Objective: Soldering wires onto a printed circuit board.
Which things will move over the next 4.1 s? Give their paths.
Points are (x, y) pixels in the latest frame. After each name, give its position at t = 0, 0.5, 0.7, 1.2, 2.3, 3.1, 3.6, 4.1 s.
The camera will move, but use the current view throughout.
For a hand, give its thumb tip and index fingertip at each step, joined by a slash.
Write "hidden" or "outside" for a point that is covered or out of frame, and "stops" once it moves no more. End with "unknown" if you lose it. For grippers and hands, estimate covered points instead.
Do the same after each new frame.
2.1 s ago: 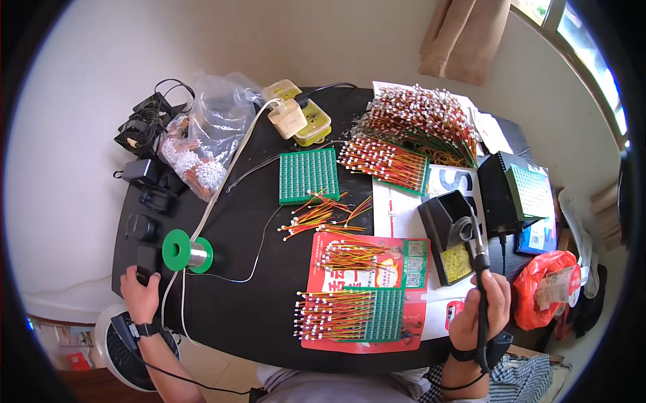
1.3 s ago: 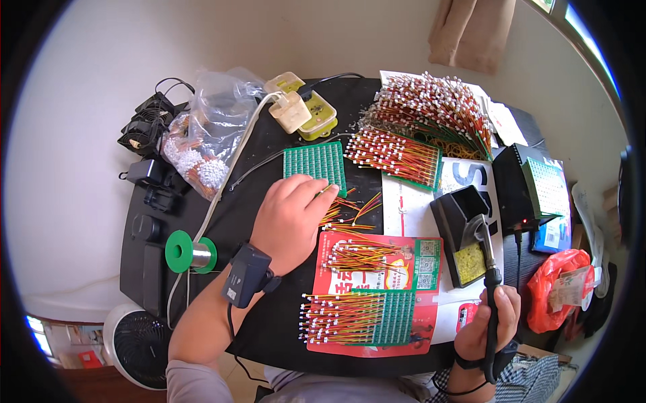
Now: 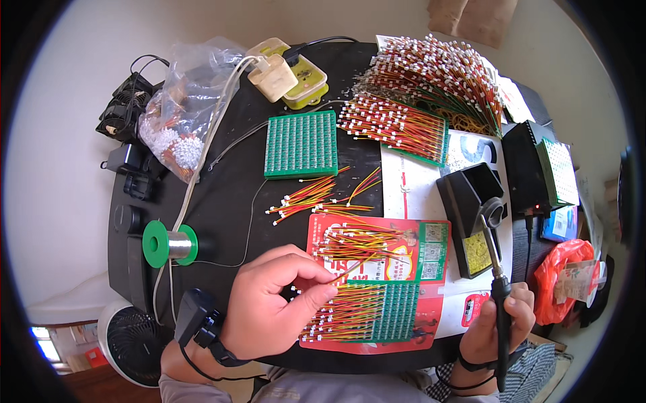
black soldering iron: (501, 290) (505, 300) (506, 303) (465, 327) (439, 356) (435, 356) (430, 354) (427, 355)
red and yellow wire with white connector: (341, 275) (377, 297) (356, 289) (339, 310) (379, 337) (372, 321) (371, 323) hidden
left hand: (327, 289)/(327, 282) (354, 317)/(355, 300) (347, 317)/(345, 306) (338, 319)/(331, 309) (364, 341)/(372, 339) (361, 332)/(368, 327) (355, 335)/(365, 328) unknown

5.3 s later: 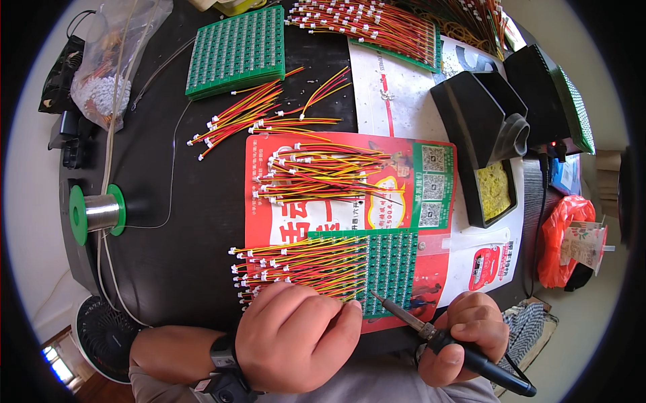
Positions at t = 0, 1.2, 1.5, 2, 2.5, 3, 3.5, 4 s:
black soldering iron: (440, 341) (438, 342) (435, 342) (431, 341) (430, 340) (443, 344) (460, 331) (476, 320)
left hand: (340, 313)/(348, 310) (339, 314)/(352, 304) (342, 313)/(353, 305) (337, 310)/(350, 301) (334, 309)/(348, 300) (334, 310)/(348, 300) (333, 310)/(346, 298) (283, 185)/(294, 170)
right hand: (436, 358)/(459, 328) (434, 357)/(458, 332) (432, 356)/(456, 334) (425, 348)/(451, 331) (425, 347)/(449, 331) (439, 359)/(459, 335) (472, 338)/(477, 317) (481, 322)/(486, 301)

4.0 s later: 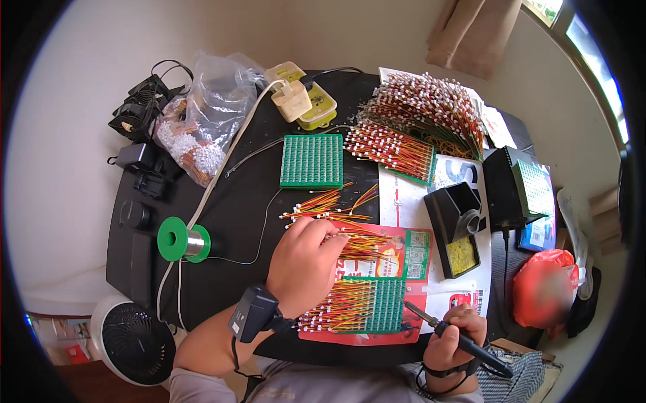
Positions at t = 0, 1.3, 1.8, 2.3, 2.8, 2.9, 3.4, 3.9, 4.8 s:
black soldering iron: (448, 332) (443, 332) (432, 343) (439, 341) (436, 340) (437, 339) (434, 338) (425, 348) (416, 347)
red and yellow wire with white connector: hidden (352, 240) (339, 233) (306, 232) (339, 277) (342, 279) (355, 329) (369, 332) (364, 318)
left hand: (335, 248)/(343, 240) (330, 252)/(334, 243) (315, 240)/(322, 234) (288, 246)/(308, 221) (328, 277)/(340, 265) (329, 279)/(339, 275) (352, 321)/(357, 313) (362, 333)/(366, 330) (354, 329)/(360, 322)
right hand: (450, 330)/(457, 322) (443, 332)/(450, 326) (425, 344)/(441, 335) (438, 345)/(446, 334) (437, 343)/(445, 334) (437, 343)/(445, 334) (431, 339)/(442, 330) (417, 345)/(432, 338) (404, 348)/(422, 340)

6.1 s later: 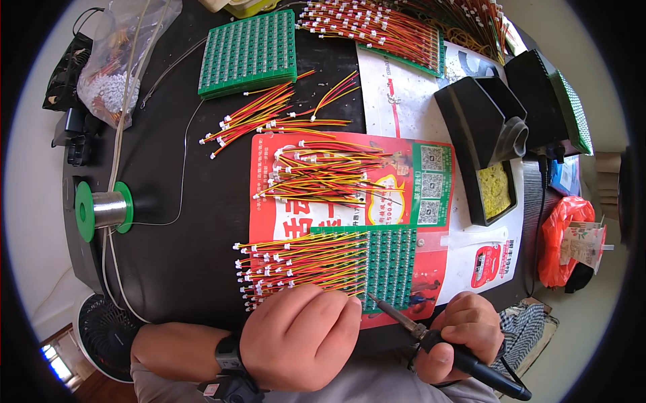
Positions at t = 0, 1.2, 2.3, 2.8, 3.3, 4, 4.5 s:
black soldering iron: (432, 341) (436, 339) (430, 340) (451, 337) stops
red and yellow wire with white connector: hidden hidden hidden hidden (274, 213) (324, 285) (343, 272)
left hand: (339, 311)/(352, 301) (344, 314)/(350, 307) (339, 314)/(348, 305) (276, 250)/(277, 235) (235, 217)/(231, 214) (305, 277)/(299, 278) (308, 286)/(321, 279)
right hand: (430, 347)/(449, 331) (436, 351)/(454, 330) (431, 349)/(450, 328) (459, 349)/(467, 326) (448, 336)/(462, 320) (452, 340)/(463, 322) (444, 333)/(463, 321)

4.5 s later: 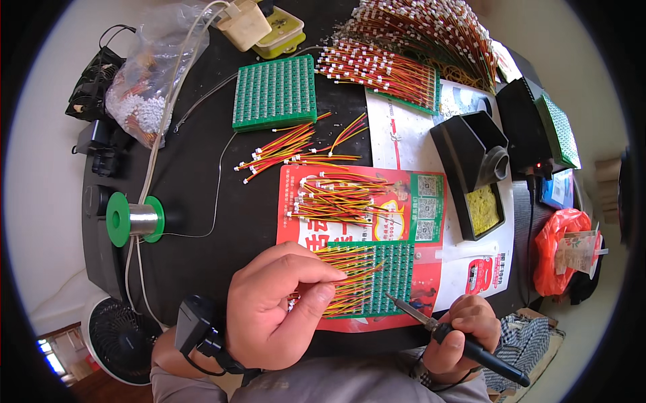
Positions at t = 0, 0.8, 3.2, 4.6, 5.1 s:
black soldering iron: (445, 332) (445, 332) (430, 342) stops
red and yellow wire with white connector: (353, 277) (347, 286) (359, 305) stops
left hand: (324, 289)/(335, 282) (337, 298)/(339, 286) (348, 318)/(358, 310) (345, 321)/(358, 315) unknown
right hand: (440, 333)/(457, 322) (437, 328)/(455, 319) (422, 350)/(438, 338) (415, 347)/(434, 334) (422, 345)/(438, 332)

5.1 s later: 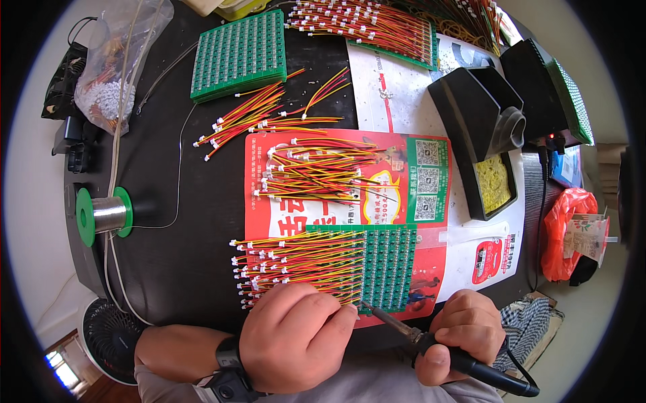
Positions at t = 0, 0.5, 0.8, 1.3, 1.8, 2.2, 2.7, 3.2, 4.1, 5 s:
black soldering iron: (428, 344) (427, 344) (425, 344) (433, 345) (472, 317) (527, 221) (527, 289) (488, 294) (485, 293) (475, 298)
red and yellow wire with white connector: hidden hidden hidden hidden hidden hidden hidden (311, 196) (316, 206) (350, 343)
right hand: (423, 349)/(442, 332) (420, 349)/(441, 332) (416, 351)/(439, 333) (433, 352)/(448, 334) (457, 356)/(499, 303) (519, 215)/(540, 190) (512, 312)/(548, 280) (473, 343)/(503, 292) (458, 317)/(504, 294) (437, 343)/(488, 288)

